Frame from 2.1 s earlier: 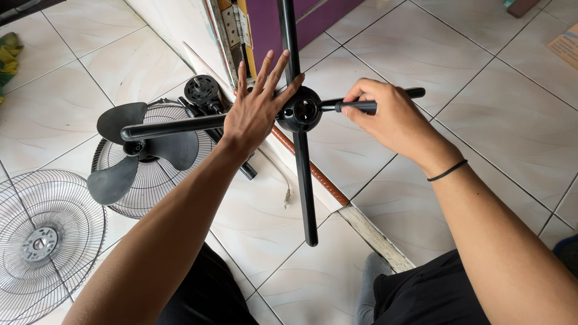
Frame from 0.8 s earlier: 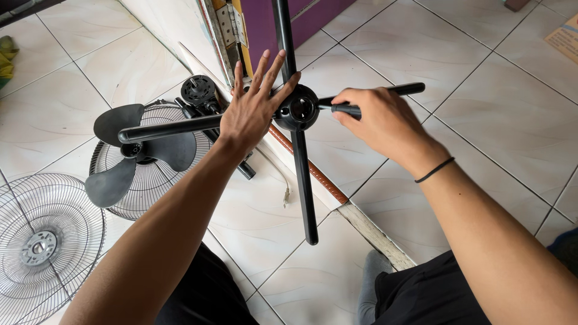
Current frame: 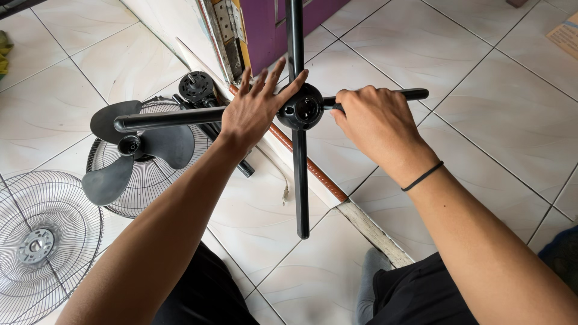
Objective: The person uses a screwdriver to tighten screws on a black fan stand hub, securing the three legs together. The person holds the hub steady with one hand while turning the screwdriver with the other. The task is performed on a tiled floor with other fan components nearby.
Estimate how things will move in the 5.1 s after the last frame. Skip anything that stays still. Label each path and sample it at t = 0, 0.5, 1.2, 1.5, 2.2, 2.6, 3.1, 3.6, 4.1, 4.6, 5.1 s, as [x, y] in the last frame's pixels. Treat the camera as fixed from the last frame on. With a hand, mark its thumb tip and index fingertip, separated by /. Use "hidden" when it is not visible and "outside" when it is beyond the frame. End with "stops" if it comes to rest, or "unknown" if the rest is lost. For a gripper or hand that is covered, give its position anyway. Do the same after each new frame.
black cross-shaped fan base: [301, 107] [300, 107] [326, 116] [347, 116] [368, 126] [363, 132] [361, 133] [363, 133] [361, 148] stops
black-handled screwdriver: [340, 107] [336, 113] [391, 101] [384, 96] [382, 114] [377, 117] [374, 119] [376, 121] [372, 104] [307, 93] [271, 81]
left hand: [252, 97]/[310, 70] [253, 105]/[304, 75] [285, 107]/[334, 84] [309, 105]/[356, 86] [340, 121]/[369, 103] [345, 145]/[364, 111] [345, 144]/[361, 115] [344, 140]/[359, 112] [335, 132]/[338, 104] [274, 120]/[269, 97] [248, 108]/[240, 93]
right hand: [339, 113]/[350, 116] [331, 118]/[334, 116] [373, 116]/[394, 101] [358, 141]/[374, 83] [369, 142]/[376, 105] [365, 144]/[372, 112] [362, 146]/[369, 115] [363, 146]/[370, 115] [371, 104]/[367, 112] [306, 98]/[301, 100] [262, 87]/[267, 86]

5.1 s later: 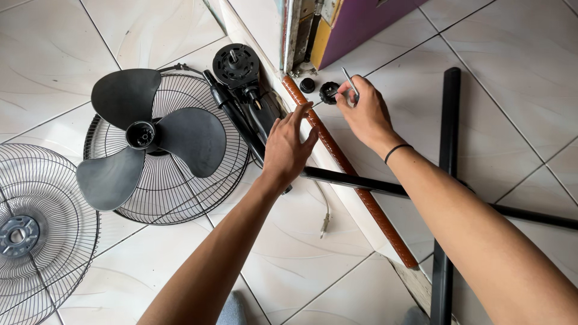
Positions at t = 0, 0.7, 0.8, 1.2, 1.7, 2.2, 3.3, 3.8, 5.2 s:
black-handled screwdriver: [354, 90] [347, 90] [351, 85] [396, 102] [538, 182] outside outside outside [523, 224]
small metal screw: hidden hidden hidden [363, 106] [485, 182] [562, 223] [535, 195] [561, 205] [503, 215]
left hand: [318, 130]/[309, 103] [316, 127]/[309, 105] [316, 123]/[311, 102] [354, 132]/[348, 109] [487, 199]/[488, 178] [557, 233]/[555, 225] [523, 190]/[527, 187] [527, 191]/[528, 187] [406, 202]/[450, 165]
right hand: [338, 97]/[345, 96] [331, 96]/[335, 98] [334, 93]/[339, 95] [365, 106]/[367, 109] [494, 185]/[485, 184] [577, 220]/[555, 226] outside outside [535, 234]/[505, 213]

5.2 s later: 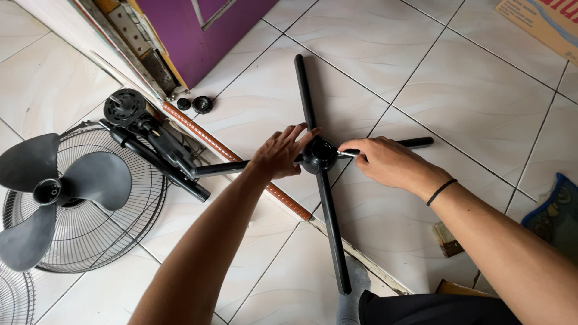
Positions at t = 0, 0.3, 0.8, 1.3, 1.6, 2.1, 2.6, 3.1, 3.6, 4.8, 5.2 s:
black cross-shaped fan base: [318, 155] [319, 155] [320, 156] [319, 162] [315, 168] [297, 175] [294, 175] [291, 175] [293, 174] [296, 178] [293, 180]
black-handled screwdriver: [354, 154] [356, 152] [360, 152] [368, 147] [368, 147] [365, 149] [361, 150] [359, 152] [356, 155] [334, 162] [333, 163]
small metal screw: [339, 153] [342, 150] [347, 149] [353, 142] [352, 143] [348, 145] [345, 147] [343, 148] [342, 152] hidden hidden
left hand: [298, 172]/[316, 128] [301, 173]/[327, 132] [308, 177]/[325, 132] [317, 189]/[310, 138] [319, 193]/[299, 150] [310, 196]/[277, 161] [311, 191]/[275, 162] [272, 191]/[277, 150] [275, 189]/[272, 172] [280, 212]/[292, 154] [284, 205]/[292, 154]
right hand: [360, 158]/[344, 151] [364, 157]/[348, 148] [369, 156]/[353, 147] [374, 153]/[356, 141] [376, 153]/[357, 142] [372, 155]/[353, 145] [369, 157]/[350, 147] [367, 159]/[350, 150] [365, 160]/[349, 152] [342, 168]/[327, 162] [343, 169]/[328, 162]

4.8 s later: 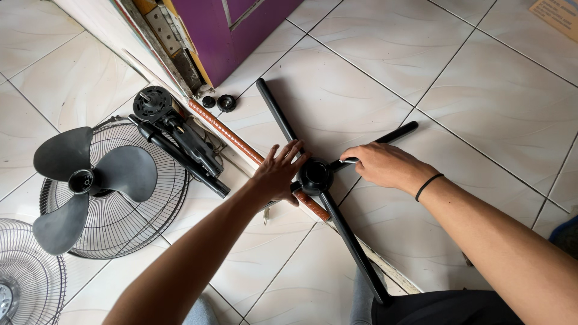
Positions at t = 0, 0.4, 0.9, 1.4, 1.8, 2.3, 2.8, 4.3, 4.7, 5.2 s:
black cross-shaped fan base: [313, 176] [310, 178] [319, 169] [314, 153] [301, 139] [298, 130] [298, 131] [290, 116] [286, 112] [282, 109]
black-handled screwdriver: [353, 161] [353, 162] [352, 159] [363, 156] [346, 140] [328, 121] [322, 117] [326, 121] [320, 126] [315, 115]
small metal screw: hidden hidden [335, 156] [336, 151] [321, 135] [313, 120] hidden hidden hidden hidden
left hand: [297, 209]/[310, 153] [301, 202]/[310, 153] [304, 196]/[314, 144] [291, 178]/[303, 118] [282, 170]/[284, 110] [278, 163]/[276, 104] [278, 162]/[280, 107] [273, 148]/[269, 103] [269, 144]/[263, 100] [265, 142]/[260, 94]
right hand: [362, 166]/[347, 160] [363, 167]/[347, 161] [355, 163]/[337, 152] [367, 163]/[341, 145] [348, 147]/[322, 125] [334, 132]/[322, 112] [347, 123]/[341, 112] [325, 133]/[354, 135] [307, 133]/[324, 118] [316, 117]/[343, 129]

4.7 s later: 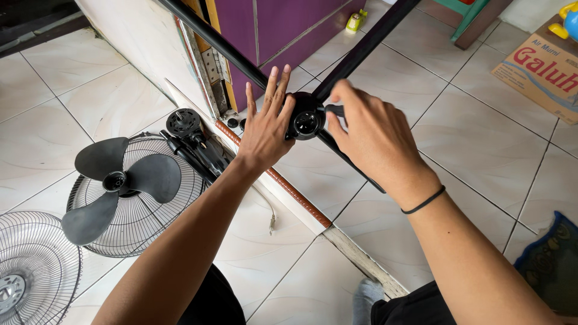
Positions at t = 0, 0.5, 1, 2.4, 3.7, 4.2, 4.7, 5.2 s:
black cross-shaped fan base: [304, 116] [302, 112] [303, 113] [303, 112] [303, 110] [324, 131] [329, 135] [324, 146]
black-handled screwdriver: [336, 109] [330, 109] [334, 112] [338, 115] [344, 108] [356, 109] [361, 106] [352, 111]
left hand: [288, 139]/[290, 105] [286, 137]/[289, 100] [283, 136]/[289, 102] [283, 134]/[291, 100] [285, 133]/[290, 93] [303, 155]/[315, 115] [315, 164]/[317, 116] [294, 126]/[320, 104]
right hand: [328, 113]/[339, 105] [331, 110]/[347, 119] [330, 118]/[342, 109] [330, 117]/[341, 107] [346, 114]/[345, 122] [352, 91]/[351, 105] [354, 86]/[355, 99] [343, 93]/[342, 103]

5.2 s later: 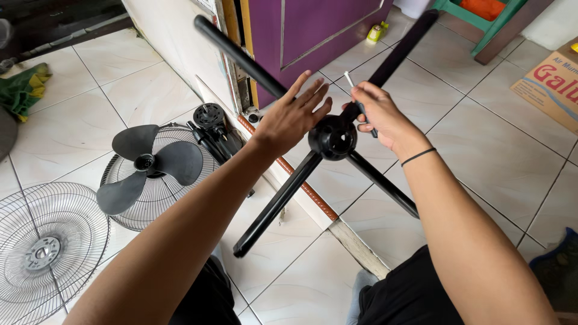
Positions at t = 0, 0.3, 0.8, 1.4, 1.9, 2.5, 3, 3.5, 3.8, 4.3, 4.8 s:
black cross-shaped fan base: [332, 137] [322, 148] [324, 146] [306, 125] [309, 112] [306, 116] [309, 128] [315, 125] [322, 141] [343, 116] [340, 107]
black-handled screwdriver: [360, 105] [347, 114] [351, 112] [352, 112] [382, 108] [346, 119] [344, 122] [366, 100] [360, 106] [388, 88] [389, 95]
left hand: [306, 117]/[331, 97] [301, 124]/[328, 104] [297, 122]/[315, 109] [271, 109]/[318, 90] [267, 104]/[305, 78] [270, 108]/[293, 79] [290, 115]/[312, 83] [276, 113]/[282, 114] [290, 119]/[292, 122] [324, 117]/[329, 65] [278, 113]/[331, 83]
right hand: [353, 88]/[352, 97] [338, 100]/[339, 110] [343, 97]/[343, 108] [350, 113]/[351, 119] [385, 90]/[381, 100] [343, 119]/[332, 119] [339, 130]/[335, 118] [362, 83]/[361, 96] [356, 90]/[355, 105] [392, 69]/[388, 82] [395, 77]/[389, 86]

